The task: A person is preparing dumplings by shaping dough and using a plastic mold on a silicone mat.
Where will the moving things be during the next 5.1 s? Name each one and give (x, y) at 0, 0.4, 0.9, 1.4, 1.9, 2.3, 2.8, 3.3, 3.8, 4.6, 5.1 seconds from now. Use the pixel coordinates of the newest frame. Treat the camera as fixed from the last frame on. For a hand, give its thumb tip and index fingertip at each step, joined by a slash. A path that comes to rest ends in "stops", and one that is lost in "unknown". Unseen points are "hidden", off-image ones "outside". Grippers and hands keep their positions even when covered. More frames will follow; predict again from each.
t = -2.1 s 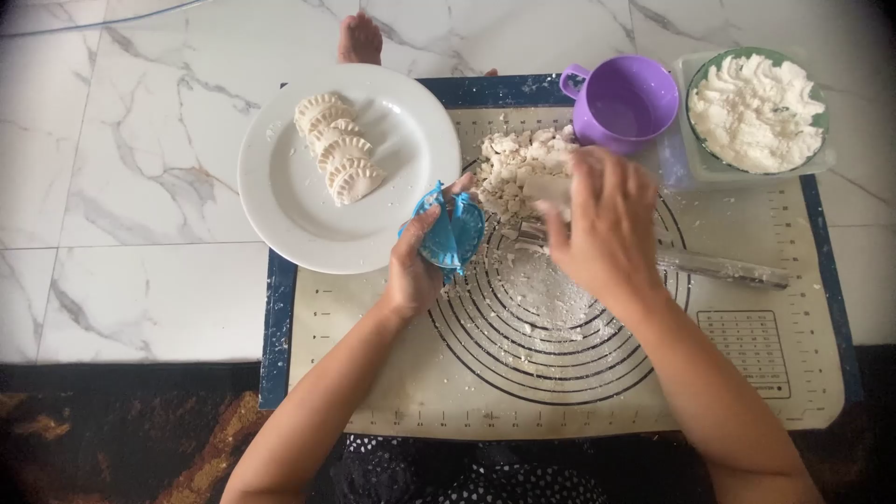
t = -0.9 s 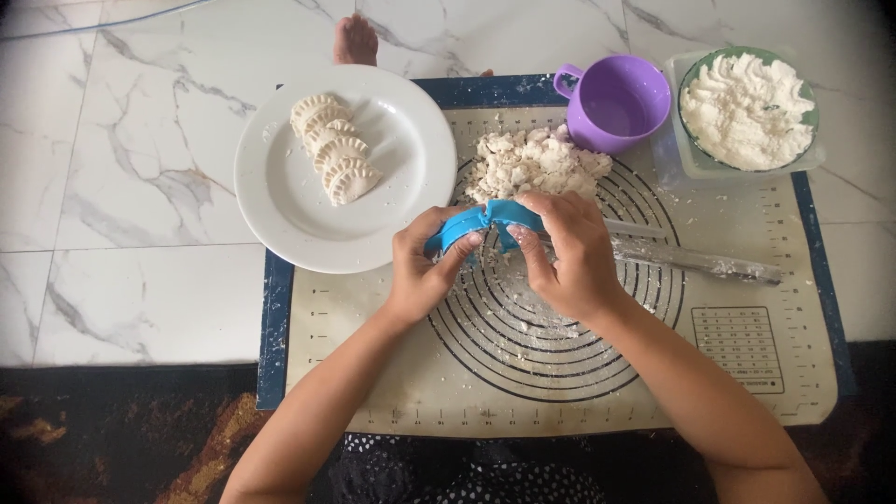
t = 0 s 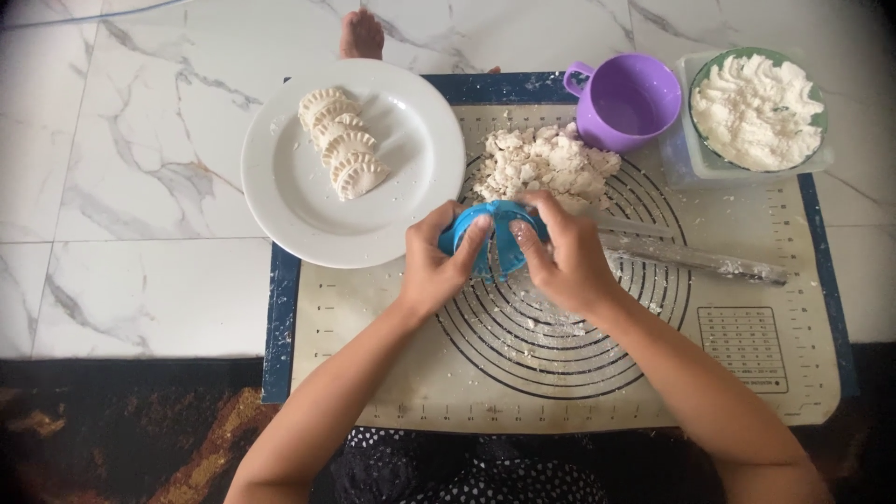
blue plastic dumpling mold: (493, 232) (492, 242) (489, 245) (490, 233) (513, 219) (509, 205) (518, 198) (536, 190) (489, 195) (461, 215) (462, 218)
clear plastic knife: (633, 227) (633, 227) (633, 227) (633, 227) (633, 227) (633, 227) hidden hidden hidden (552, 204) (506, 205)
left hand: (488, 221)/(483, 232) (477, 206)/(479, 230) (469, 210)/(478, 240) (469, 205)/(476, 238) (463, 223)/(432, 191) (607, 335)/(659, 290) outside/(865, 476) (574, 351)/(555, 237) (473, 190)/(484, 188) (447, 207)/(477, 165) (454, 202)/(475, 182)
right hand: (510, 220)/(505, 203) (511, 226)/(508, 215) (505, 226)/(509, 219) (505, 219)/(510, 209) (529, 207)/(538, 200) (529, 199)/(541, 180) (537, 185)/(546, 174) (566, 181)/(562, 165) (566, 176)/(573, 153) (580, 209)/(579, 202) (544, 216)/(517, 199)

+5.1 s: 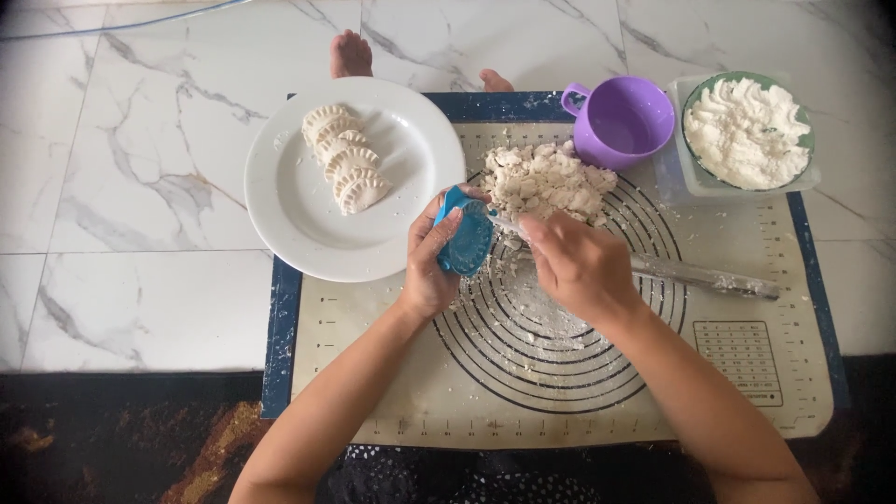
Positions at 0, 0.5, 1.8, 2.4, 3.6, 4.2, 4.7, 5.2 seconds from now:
blue plastic dumpling mold: (465, 235) (467, 242) (469, 249) (469, 246) (475, 245) (480, 253) (478, 254) (473, 250)
clear plastic knife: (507, 223) (498, 228) (494, 233) (494, 227) (497, 227) (526, 232) (516, 227) (505, 221)
left hand: (458, 220)/(478, 200) (480, 230)/(477, 242) (480, 235)/(475, 248) (460, 228)/(479, 213) (474, 229)/(486, 215) (468, 234)/(485, 211) (459, 234)/(482, 212) (458, 230)/(474, 210)
right hand: (544, 233)/(518, 217) (545, 242)/(504, 220) (544, 252)/(504, 228) (528, 245)/(504, 226) (533, 231)/(512, 213) (527, 218)/(490, 218) (526, 223)/(499, 213) (515, 220)/(507, 200)

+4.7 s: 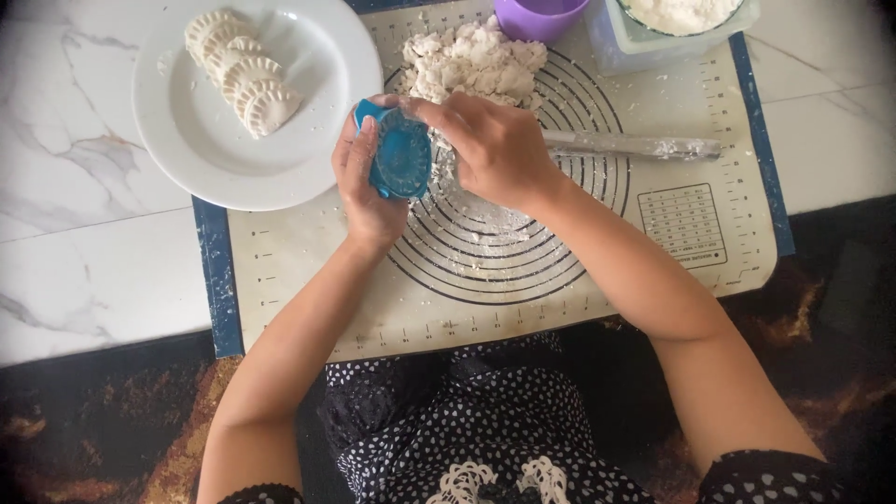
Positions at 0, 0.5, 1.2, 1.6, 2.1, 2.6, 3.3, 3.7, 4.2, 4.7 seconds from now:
blue plastic dumpling mold: (396, 151) (393, 148) (387, 144) (358, 118) (352, 108) (361, 111) stops
clear plastic knife: (441, 118) (426, 112) (511, 54) (555, 44) hidden hidden hidden hidden hidden hidden
left hand: (367, 129)/(392, 101) (368, 126)/(386, 102) (370, 125)/(381, 96) (338, 98)/(341, 84) (298, 75)/(312, 83) (335, 82)/(303, 72) (396, 112)/(373, 81) (398, 115)/(375, 87) (393, 110)/(373, 85) (391, 112)/(373, 86)
right hand: (454, 114)/(414, 100) (441, 111)/(417, 82) (527, 53)/(519, 36) (566, 55)/(574, 20) (512, 96)/(518, 26) (526, 110)/(496, 30) (527, 101)/(492, 38) (522, 103)/(478, 68) (516, 100)/(486, 80) (514, 93)/(488, 70)

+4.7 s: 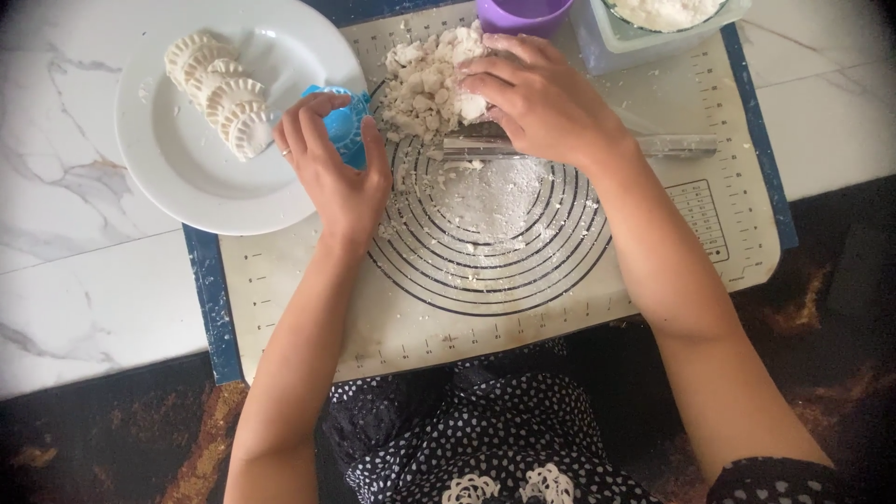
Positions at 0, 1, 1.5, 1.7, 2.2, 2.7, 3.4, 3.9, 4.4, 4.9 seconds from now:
lump of white dough: hidden (488, 62) (498, 81) (496, 85) (497, 80) (499, 76) (496, 80) (527, 43) (424, 150) (415, 180)
left hand: (368, 126)/(347, 101) (372, 126)/(348, 99) (374, 126)/(350, 98) (373, 128)/(349, 99) (374, 126)/(348, 99) (372, 126)/(348, 101) (384, 134)/(358, 105) (386, 136)/(361, 107) (375, 140)/(367, 113) (376, 138)/(363, 111)
right hand: (493, 101)/(465, 79) (491, 81)/(481, 36) (512, 98)/(485, 54) (508, 106)/(485, 51) (507, 96)/(493, 43) (512, 97)/(496, 41) (506, 89)/(490, 43) (525, 64)/(519, 9) (437, 158)/(402, 124) (431, 168)/(392, 159)

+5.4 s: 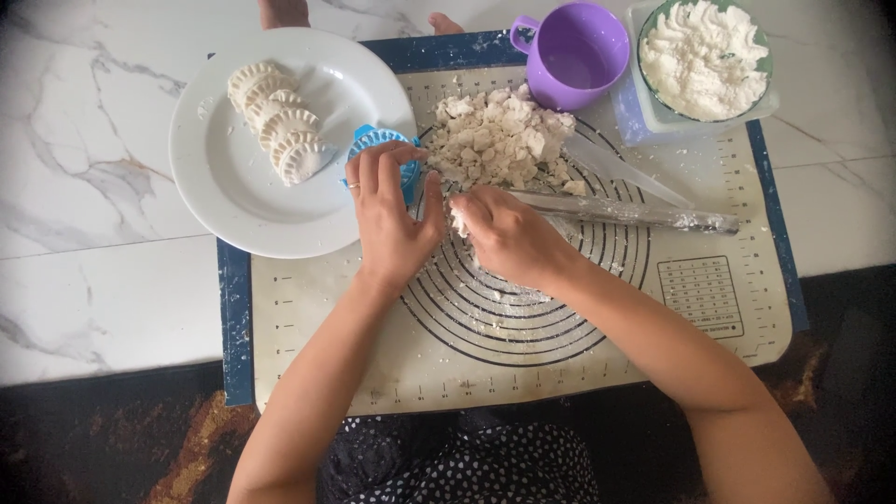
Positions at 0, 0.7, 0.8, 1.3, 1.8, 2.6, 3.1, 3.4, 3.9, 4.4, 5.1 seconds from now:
lump of white dough: (459, 221) (455, 239) (455, 239) (455, 239) (455, 239) (453, 245) (452, 245) (453, 246) (460, 240) (464, 232) (482, 232)
left hand: (432, 179)/(426, 156) (426, 181)/(416, 156) (427, 183)/(415, 155) (436, 187)/(425, 159) (432, 181)/(419, 153) (426, 179)/(418, 154) (423, 178)/(415, 160) (419, 177)/(414, 161) (464, 250)/(462, 200) (471, 233)/(462, 199) (473, 238)/(463, 214)
right hand: (475, 207)/(454, 205) (590, 64)/(593, 37) (600, 40)/(598, 31) (576, 77)/(587, 91) (592, 83)/(579, 36) (452, 250)/(439, 244) (456, 230)/(441, 236) (468, 241)/(451, 236) (478, 243)/(460, 234) (467, 235)/(458, 212) (508, 234)/(478, 207)

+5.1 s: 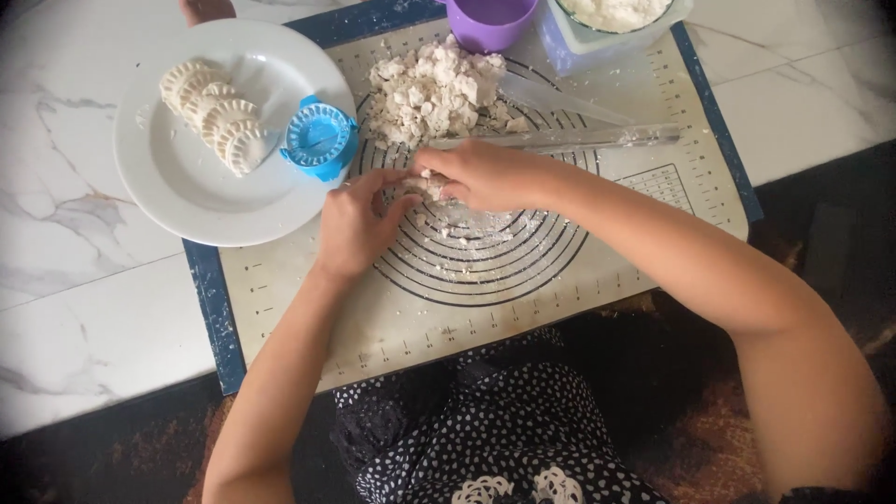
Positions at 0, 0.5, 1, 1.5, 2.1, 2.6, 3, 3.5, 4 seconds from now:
lump of white dough: (426, 190) (413, 199) (395, 195) (399, 188) (422, 189) (414, 183) (416, 186) (412, 188) (407, 193)
small piece of white dough: hidden hidden hidden hidden (436, 74) (437, 74) (439, 76) (406, 147) hidden
left hand: (416, 197)/(403, 176) (418, 195)/(403, 183) (407, 188)/(397, 182) (406, 187)/(391, 173) (416, 214)/(395, 168) (417, 203)/(395, 170) (412, 204)/(404, 170) (415, 216)/(380, 152) (418, 220)/(388, 157)
right hand: (450, 187)/(416, 167) (441, 195)/(415, 176) (439, 179)/(400, 173) (444, 183)/(412, 173) (453, 87)/(423, 57) (456, 90)/(427, 48) (461, 85)/(430, 59) (433, 161)/(388, 135) (428, 178)/(385, 158)

